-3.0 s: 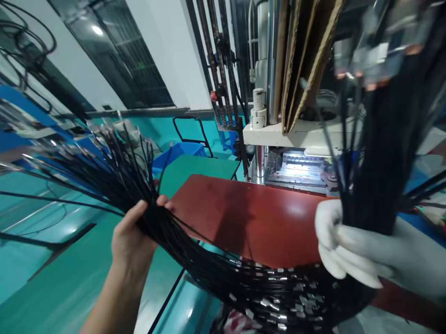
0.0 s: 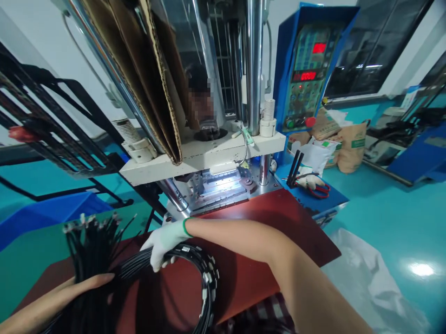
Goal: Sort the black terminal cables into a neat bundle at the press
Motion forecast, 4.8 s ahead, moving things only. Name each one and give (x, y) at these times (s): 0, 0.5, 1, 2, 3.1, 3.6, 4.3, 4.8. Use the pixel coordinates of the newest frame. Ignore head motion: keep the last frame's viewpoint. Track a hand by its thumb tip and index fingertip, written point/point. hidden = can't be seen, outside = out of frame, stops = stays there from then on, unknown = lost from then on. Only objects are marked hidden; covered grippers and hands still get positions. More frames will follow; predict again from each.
bundle of black terminal cables: (199, 264) outside (134, 278) (195, 315) outside (156, 331) outside outside
right hand: (157, 276)/(152, 267) (180, 262)/(179, 237) (222, 217)/(191, 246) (185, 260)/(185, 229) unknown

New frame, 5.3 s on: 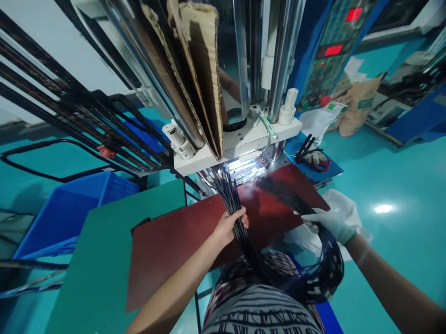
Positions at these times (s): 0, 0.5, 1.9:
bundle of black terminal cables: (293, 281) (279, 274) (272, 270)
left hand: (250, 207)/(247, 211) (244, 198)/(243, 199) (258, 246)/(270, 226)
right hand: (300, 218)/(296, 217) (295, 210)/(292, 209) unknown

